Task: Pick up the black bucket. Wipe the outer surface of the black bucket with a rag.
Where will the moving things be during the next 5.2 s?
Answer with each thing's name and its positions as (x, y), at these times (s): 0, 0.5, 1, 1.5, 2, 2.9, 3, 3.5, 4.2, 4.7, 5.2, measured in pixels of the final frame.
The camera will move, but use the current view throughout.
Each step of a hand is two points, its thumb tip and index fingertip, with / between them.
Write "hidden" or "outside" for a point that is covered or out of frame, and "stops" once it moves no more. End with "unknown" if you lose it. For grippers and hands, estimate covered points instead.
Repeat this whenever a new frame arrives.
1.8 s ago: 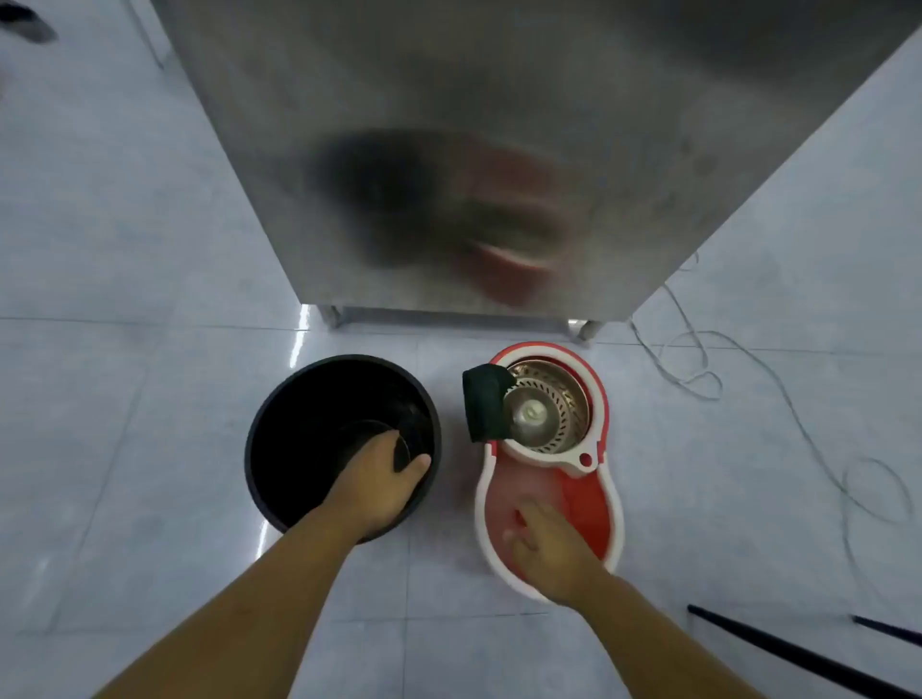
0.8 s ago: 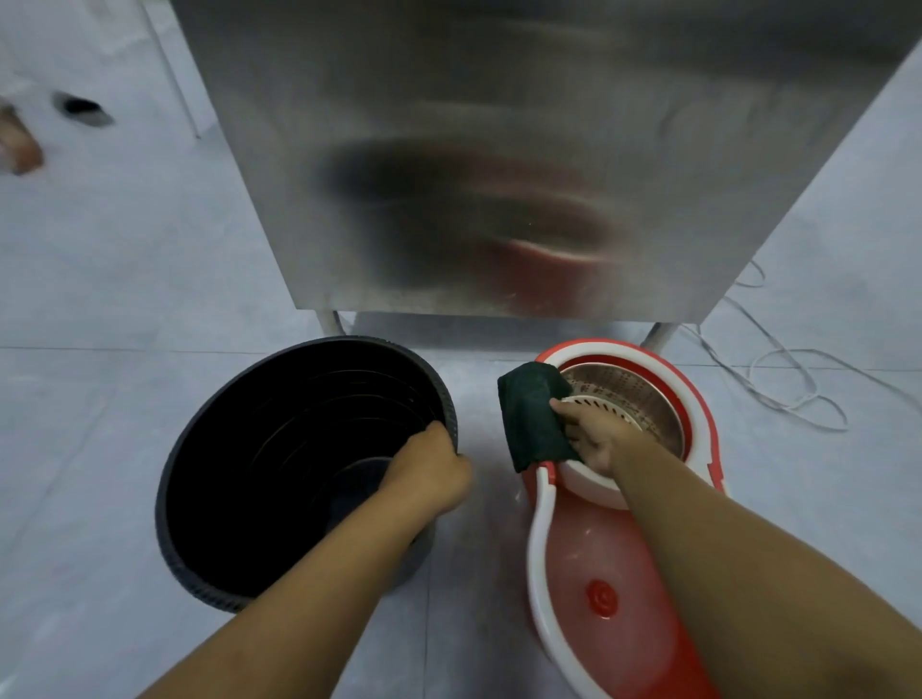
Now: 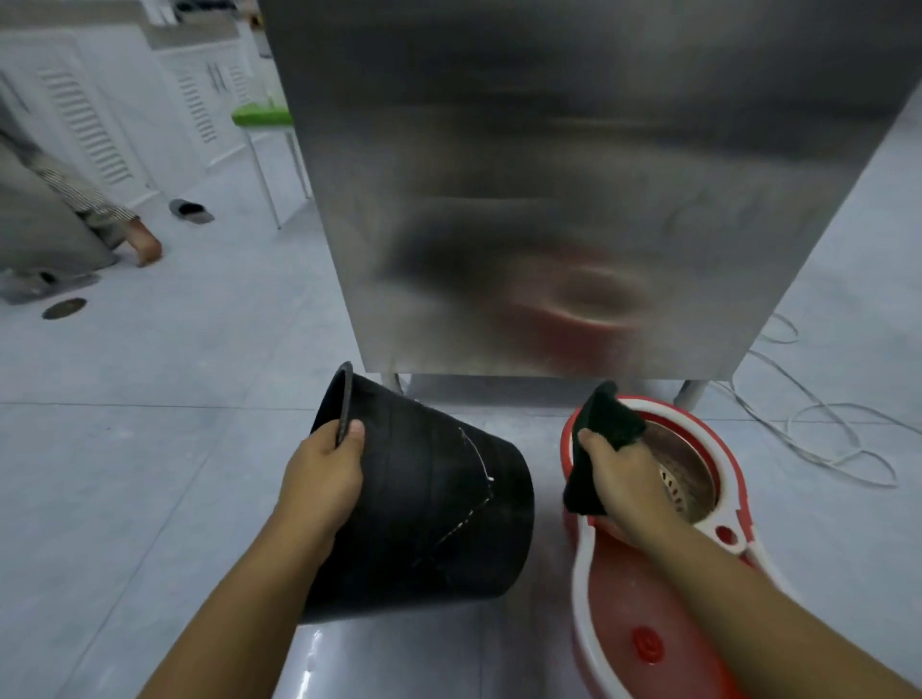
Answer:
black plastic bucket: (411, 497) (425, 464) (435, 456) (442, 454) (489, 416) (468, 444) (456, 439) (495, 452) (494, 388) (486, 422) (498, 431)
dark green rag: (599, 444) (470, 473) (487, 499) (594, 416) (648, 449) (555, 426) (585, 444) (539, 434) (661, 443) (633, 456) (518, 479)
left hand: (354, 418)/(371, 427) (370, 408)/(403, 438) (360, 413)/(397, 427) (415, 451)/(440, 474) (452, 455)/(455, 456) (405, 425)/(436, 425) (394, 423)/(423, 421) (437, 434)/(466, 450) (442, 491)/(472, 443) (396, 424)/(430, 437) (427, 436)/(458, 459)
right hand: (580, 432)/(583, 441) (441, 511)/(433, 452) (441, 560)/(435, 511) (576, 433)/(570, 430) (652, 408)/(632, 412) (530, 447)/(549, 392) (557, 457)/(594, 398) (510, 466)/(508, 410) (663, 415)/(643, 415) (635, 421)/(618, 422) (466, 528)/(462, 472)

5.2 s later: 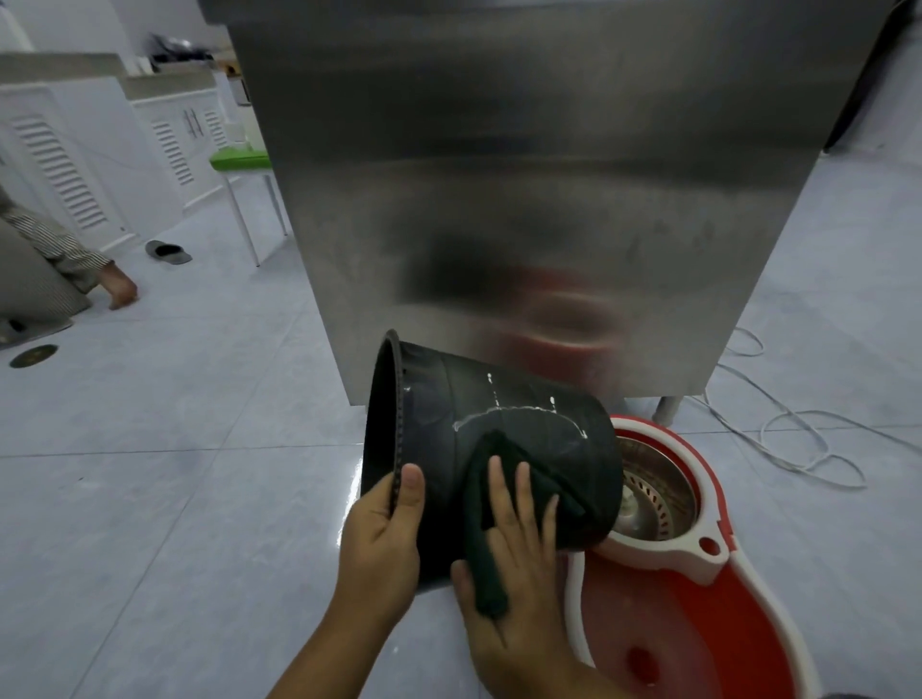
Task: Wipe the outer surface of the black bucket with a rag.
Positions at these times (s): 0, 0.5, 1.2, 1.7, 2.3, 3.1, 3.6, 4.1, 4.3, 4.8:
black plastic bucket: (483, 458) (477, 454) (454, 457) (444, 453) (450, 484) (451, 473) (465, 452) (485, 438) (481, 461) (486, 467)
dark green rag: (504, 504) (587, 457) (550, 482) (593, 449) (608, 484) (472, 514) (608, 472) (626, 476) (614, 484) (616, 466)
left hand: (414, 467)/(445, 488) (414, 465)/(445, 478) (377, 446)/(418, 447) (390, 460)/(431, 470) (398, 467)/(406, 455) (390, 451)/(424, 468) (409, 457)/(439, 480) (421, 460)/(435, 448) (422, 460)/(439, 472) (387, 443)/(425, 467)
right hand: (457, 556)/(450, 500) (549, 471)/(588, 413) (507, 519)/(550, 443) (573, 437)/(592, 418) (616, 444)/(600, 447) (432, 555)/(428, 488) (612, 445)/(605, 445) (631, 445)/(616, 447) (626, 449)/(613, 448) (597, 462)/(632, 409)

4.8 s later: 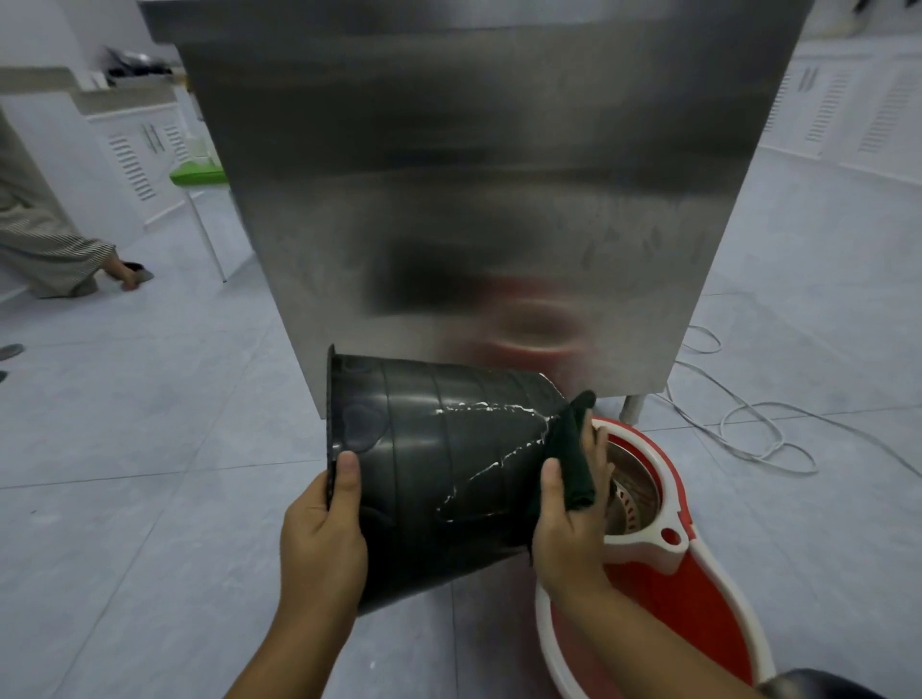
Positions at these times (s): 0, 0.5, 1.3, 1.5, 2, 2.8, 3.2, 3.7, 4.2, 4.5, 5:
black plastic bucket: (444, 468) (455, 461) (462, 472) (443, 471) (429, 467) (418, 480) (435, 457) (451, 449) (458, 451) (435, 453) (414, 472)
dark green rag: (571, 461) (491, 446) (476, 448) (544, 433) (568, 466) (569, 469) (546, 455) (508, 429) (458, 494) (553, 431) (573, 467)
left hand: (344, 451)/(385, 473) (388, 468)/(425, 480) (364, 455)/(401, 482) (365, 463)/(401, 476) (379, 496)/(399, 477) (338, 446)/(362, 457) (341, 459)/(383, 477) (381, 473)/(413, 492) (378, 463)/(414, 480) (375, 476)/(407, 508) (389, 465)/(397, 450)
right hand: (552, 458)/(584, 406) (469, 462)/(475, 400) (454, 472)/(444, 421) (534, 427)/(547, 394) (574, 436)/(566, 443) (580, 434)/(565, 440) (514, 471)/(557, 410) (489, 442)/(500, 380) (414, 554)/(397, 497) (530, 424)/(543, 378) (572, 436)/(562, 439)

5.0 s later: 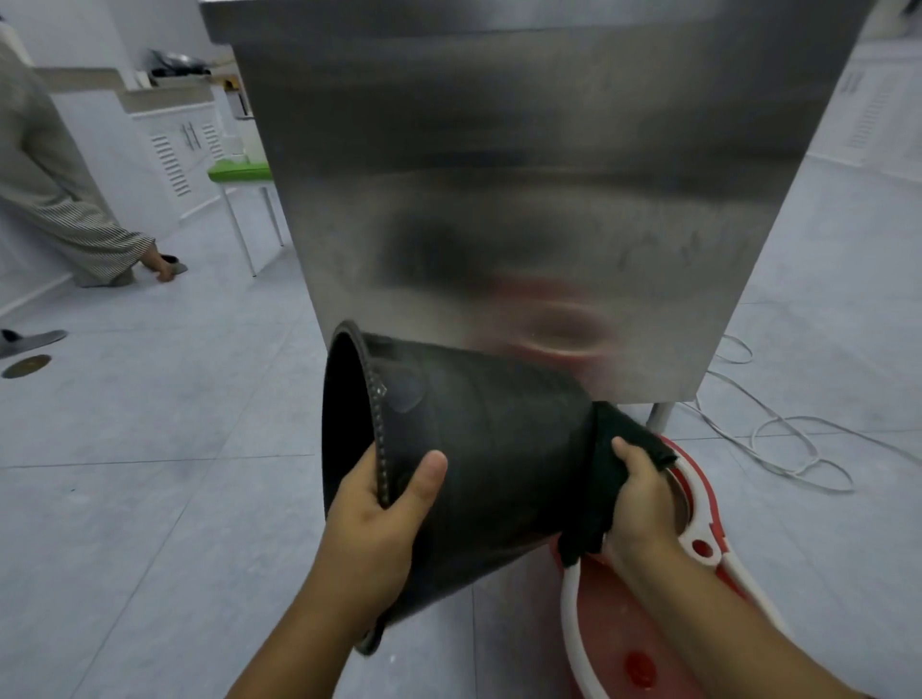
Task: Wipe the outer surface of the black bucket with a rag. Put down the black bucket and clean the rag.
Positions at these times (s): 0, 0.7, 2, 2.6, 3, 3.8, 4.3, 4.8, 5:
black plastic bucket: (454, 468) (458, 450) (377, 493) (394, 508) (399, 507) (391, 505) stops
dark green rag: (608, 473) (556, 470) (560, 502) (588, 492) (587, 497) (582, 490) (592, 484) (586, 479) (583, 485)
left hand: (438, 459)/(441, 446) (371, 459)/(407, 473) (443, 531)/(443, 518) (455, 556)/(456, 530) (459, 574)/(458, 552) (525, 440)/(539, 438) (551, 472)/(539, 430) (555, 491)/(536, 444) (547, 492)/(521, 451)
right hand: (608, 441)/(596, 443) (498, 494)/(526, 433) (583, 454)/(557, 451) (619, 441)/(583, 434) (617, 442)/(581, 436) (600, 440)/(579, 443) (599, 472)/(599, 449) (604, 473)/(606, 459) (602, 490)/(602, 471)

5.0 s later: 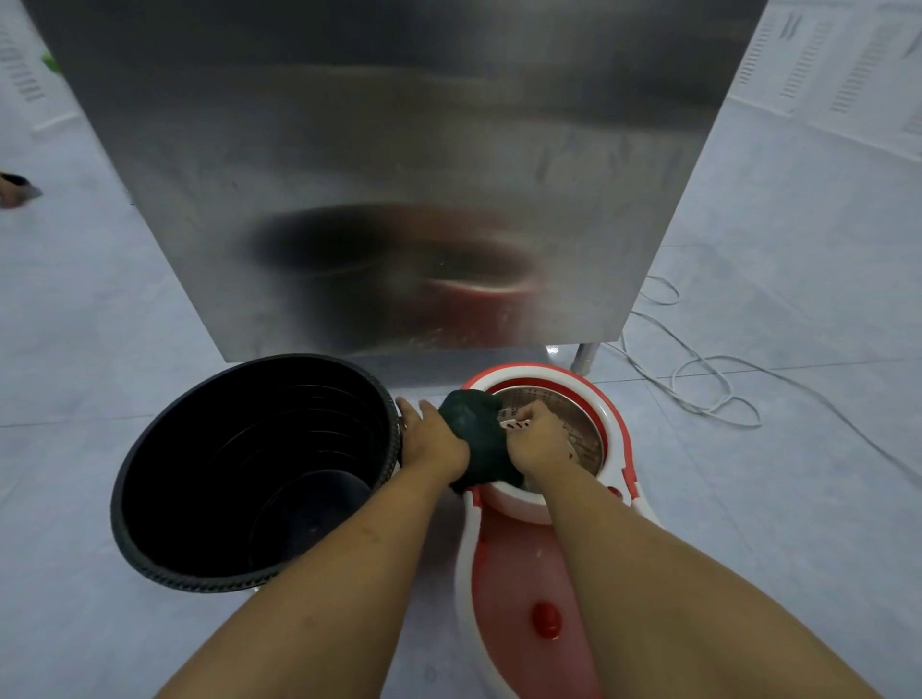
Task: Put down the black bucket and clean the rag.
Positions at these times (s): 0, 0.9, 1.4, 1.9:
dark green rag: (478, 435) (460, 376) stops
left hand: (447, 444)/(422, 399) (463, 403)/(448, 368) (423, 118)/(398, 102) unknown
right hand: (511, 438)/(512, 418) (487, 428)/(482, 430) (599, 144)/(569, 159) unknown

